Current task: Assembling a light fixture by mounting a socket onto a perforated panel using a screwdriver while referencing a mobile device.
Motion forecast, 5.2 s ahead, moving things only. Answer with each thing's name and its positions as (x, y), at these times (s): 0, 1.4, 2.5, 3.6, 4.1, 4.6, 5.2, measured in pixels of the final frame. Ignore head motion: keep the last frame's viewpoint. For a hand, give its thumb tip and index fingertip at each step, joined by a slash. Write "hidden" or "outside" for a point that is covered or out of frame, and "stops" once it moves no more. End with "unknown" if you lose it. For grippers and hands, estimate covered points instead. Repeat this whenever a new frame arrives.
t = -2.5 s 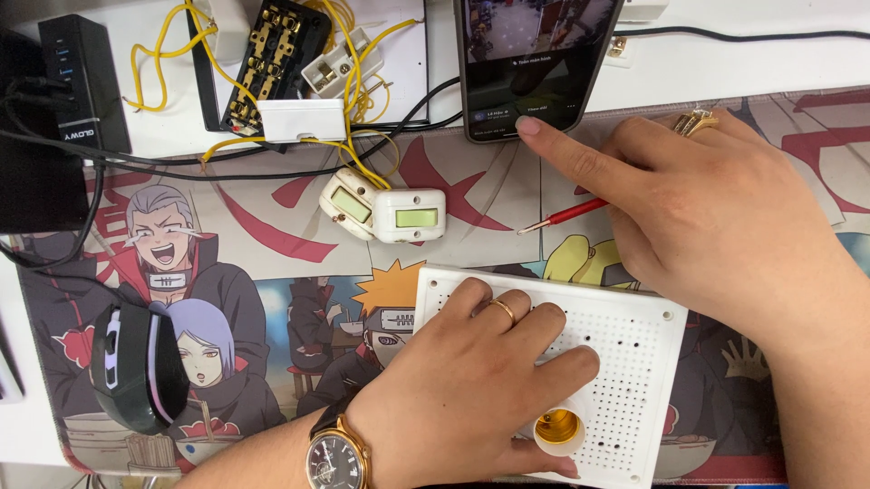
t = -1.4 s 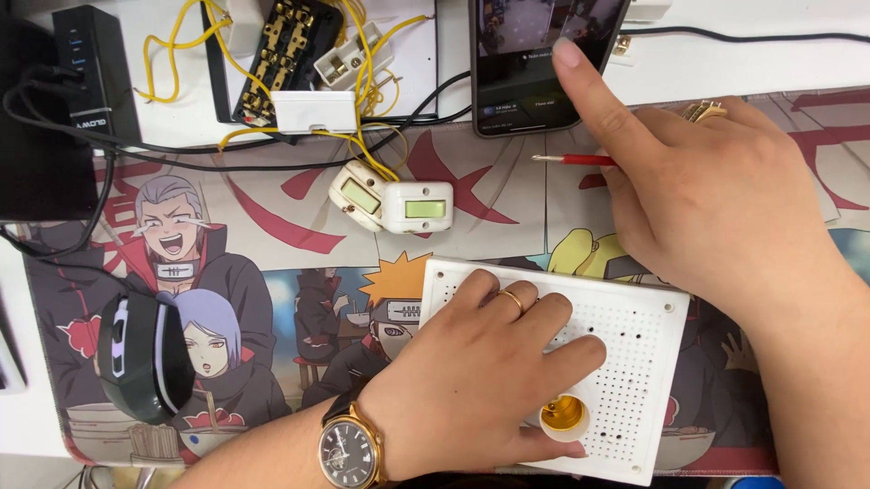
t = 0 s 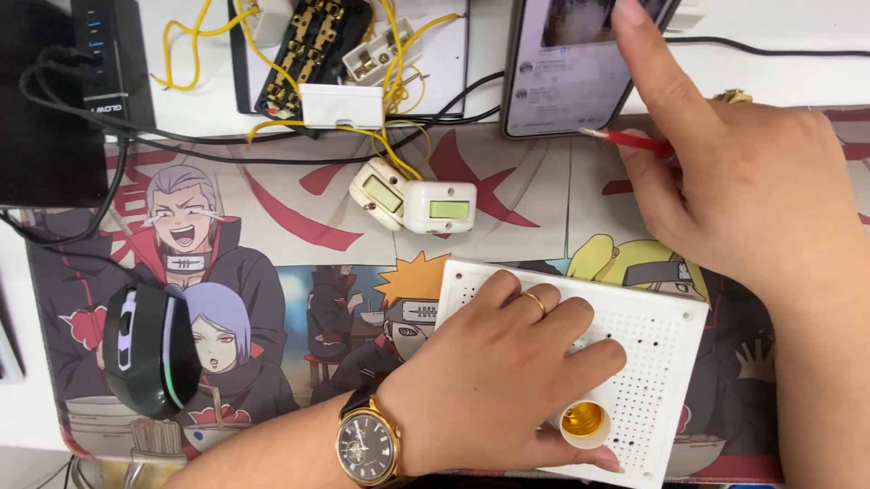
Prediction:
red tester screwdriver: (643, 143) (640, 131) (591, 162) (602, 191) (647, 142) (655, 159) (654, 159)
left hand: (621, 466)/(583, 362) (627, 466)/(589, 364) (629, 464)/(587, 362) (629, 461)/(592, 360) (628, 463)/(589, 362) (574, 465)/(585, 370) (581, 429)/(585, 373)
right hand: (646, 142)/(623, 30) (611, 120)/(659, 155) (644, 145)/(564, 68) (600, 139)/(553, 94) (622, 92)/outside (655, 99)/(633, 22) (636, 116)/(648, 5)

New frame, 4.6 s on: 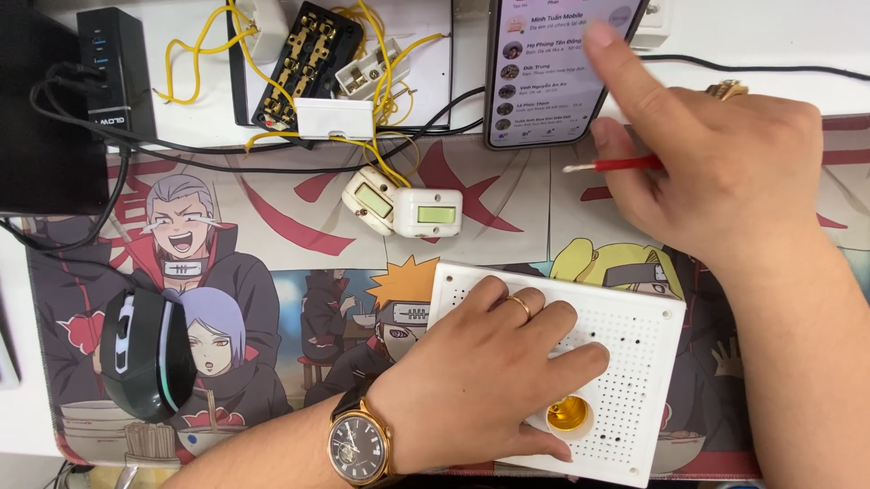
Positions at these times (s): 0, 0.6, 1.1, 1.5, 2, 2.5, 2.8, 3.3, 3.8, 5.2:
red tester screwdriver: (631, 163) (630, 163) (666, 149) (656, 157) outside (778, 372) (763, 384) outside outside (807, 388)
white perforated panel: (551, 374) (552, 372) (551, 374) (544, 366) (558, 379) (552, 462) (547, 467) (550, 460) (559, 432) (528, 449)
white and gold bulb socket: (567, 414) (568, 414) (569, 418) (568, 411) (570, 392) (560, 444) (562, 452) (560, 443) (561, 425) (547, 445)
left hand: (561, 457)/(569, 363) (567, 422)/(569, 365) (552, 418)/(565, 372) (545, 417)/(561, 361) (570, 442)/(591, 364) outside/(513, 431) outside/(504, 440) outside/(507, 451) outside/(516, 442) (532, 482)/(530, 414)
right hand: (629, 108)/(605, 37) (613, 124)/(618, 22) (652, 115)/(662, 0) (644, 124)/(640, 13) (806, 121)/outside (754, 387)/(780, 374) (760, 399)/(784, 401) (846, 466)/(868, 438) (849, 423)/outside outside

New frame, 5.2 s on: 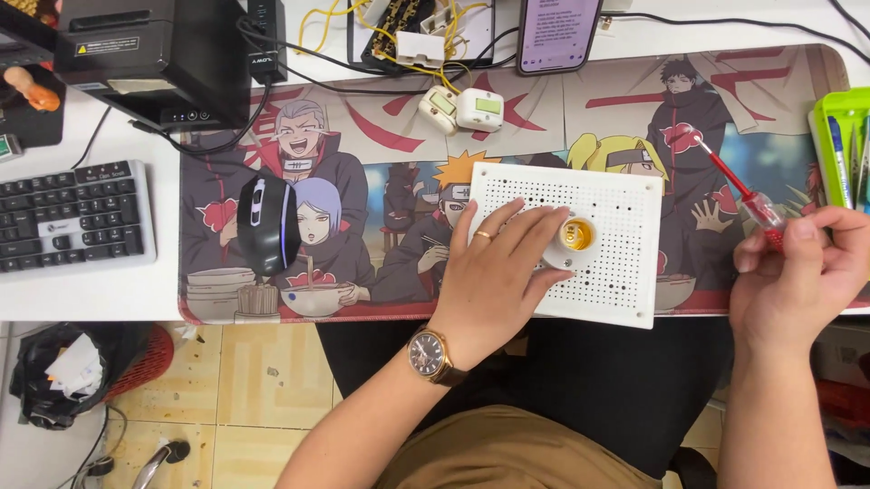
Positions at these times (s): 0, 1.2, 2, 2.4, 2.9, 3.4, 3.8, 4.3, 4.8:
red tester screwdriver: (756, 206) (699, 249) (644, 263) (635, 270) (556, 257) (591, 279) (589, 267) (564, 273) (565, 273)
white perforated panel: (561, 243) (541, 256) (546, 249) stops
white and gold bulb socket: (575, 236) (553, 253) stops
left hand: (566, 271)/(562, 213) (555, 285)/(544, 228) (558, 280)/(546, 223) (553, 283)/(546, 224) (557, 280)/(545, 225) (549, 278)/(543, 223) (545, 281)/(542, 223) (555, 280)/(540, 222) (553, 280)/(543, 224)
right hand: (799, 222)/(807, 229) (751, 213)/(681, 270) (670, 240)/(628, 294) (667, 245)/(611, 292) (571, 252)/(575, 242) (642, 271)/(622, 297) (662, 280)/(616, 292) (591, 295)/(651, 294) (659, 272)/(667, 320)

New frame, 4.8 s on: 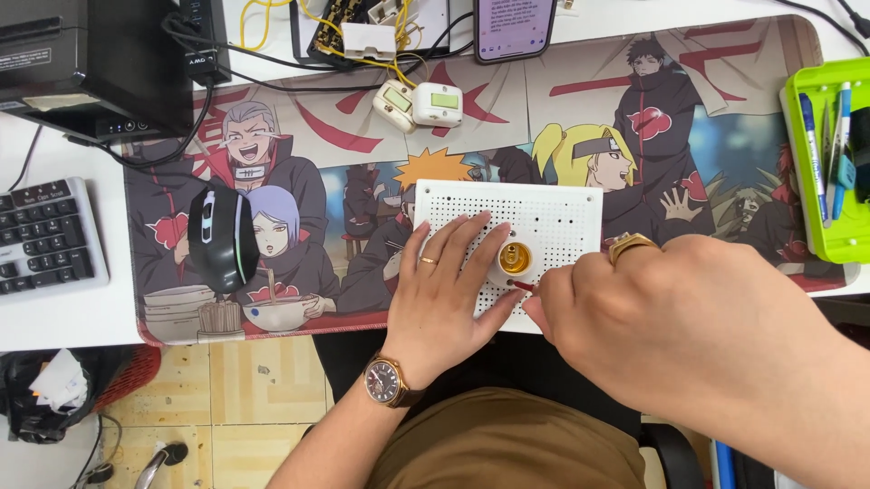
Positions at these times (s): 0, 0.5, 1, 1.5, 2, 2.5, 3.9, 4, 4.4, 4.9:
red tester screwdriver: (526, 287) (517, 283) (551, 297) (550, 292) (548, 289) (547, 280) (526, 287) (563, 288) (520, 285) (518, 284)
left hand: (519, 289)/(505, 231) (520, 288)/(505, 230) (518, 288)/(504, 229) (517, 286)/(503, 229) (516, 286)/(500, 227) (515, 286)/(488, 224) stops
right hand: (621, 283)/(629, 334) (606, 277)/(613, 324) (617, 296)/(588, 311) (612, 292)/(573, 302) (615, 283)/(577, 302) (609, 268)/(571, 285) (563, 286)/(623, 325) (593, 289)/(595, 315) (571, 282)/(624, 322) (572, 292)/(607, 302)

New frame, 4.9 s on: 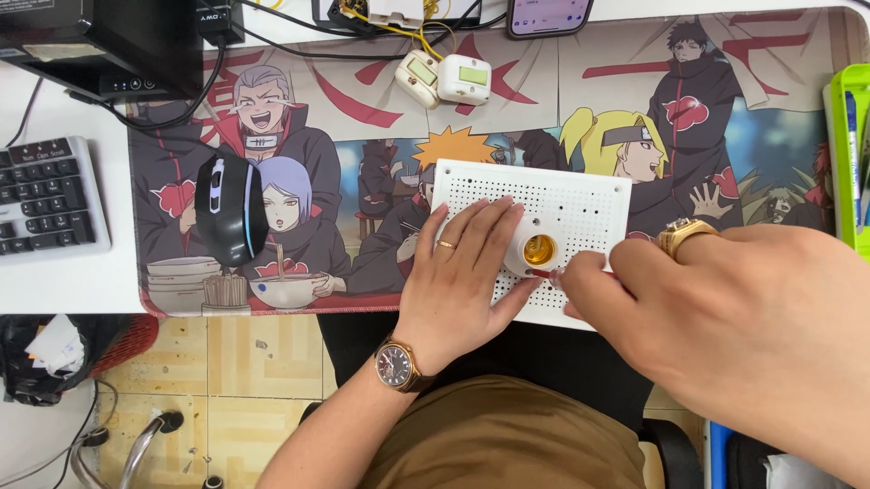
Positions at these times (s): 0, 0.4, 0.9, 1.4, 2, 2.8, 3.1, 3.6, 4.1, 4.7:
red tester screwdriver: (546, 274) (586, 277) (597, 245) (596, 215) (556, 220) (554, 229) (570, 217) (554, 250) (542, 244) (580, 241)
white perforated panel: (529, 243) (529, 245) (524, 243) (523, 240) (526, 241) (527, 249) (523, 247) (511, 253) (506, 249) (505, 248)
white and gold bulb socket: (538, 250) (538, 250) (536, 249) (536, 248) (537, 249) (540, 252) (542, 250) (523, 264) stops
left hand: (540, 276)/(518, 211) (539, 277)/(518, 211) (537, 274)/(514, 209) (537, 273)/(516, 209) (539, 273)/(517, 209) (541, 279)/(521, 216) (561, 275)/(527, 212) (517, 291)/(545, 231) (538, 294)/(526, 212) (537, 291)/(526, 226)
right hand: (605, 286)/(642, 298) (675, 270)/(605, 284) (616, 263)/(638, 227) (610, 219)/(633, 196) (677, 200)/(590, 215) (615, 214)/(648, 220) (608, 210)/(685, 236) (613, 233)/(595, 219) (639, 245)/(622, 254) (591, 245)/(648, 244)

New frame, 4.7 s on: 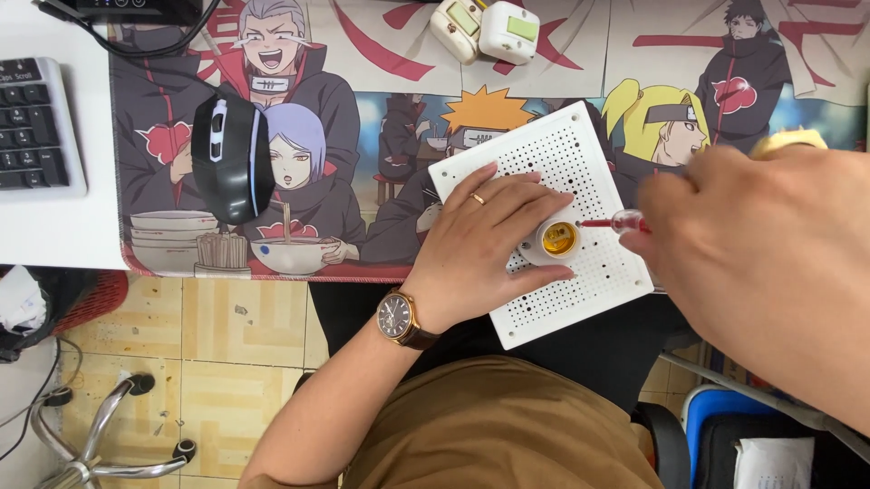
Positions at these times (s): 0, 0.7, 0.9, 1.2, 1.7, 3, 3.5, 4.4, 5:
red tester screwdriver: (625, 223) (632, 223) (639, 231) (645, 238) (639, 234) (628, 236) (636, 231) (644, 226) (636, 225)
right hand: (637, 228)/(704, 230) (677, 213)/(677, 218) (666, 228)/(658, 216) (644, 251)/(744, 267) (662, 247)/(723, 230) (625, 233)/(726, 249) (691, 218)/(693, 224) (637, 225)/(741, 232) (631, 229)/(730, 238)

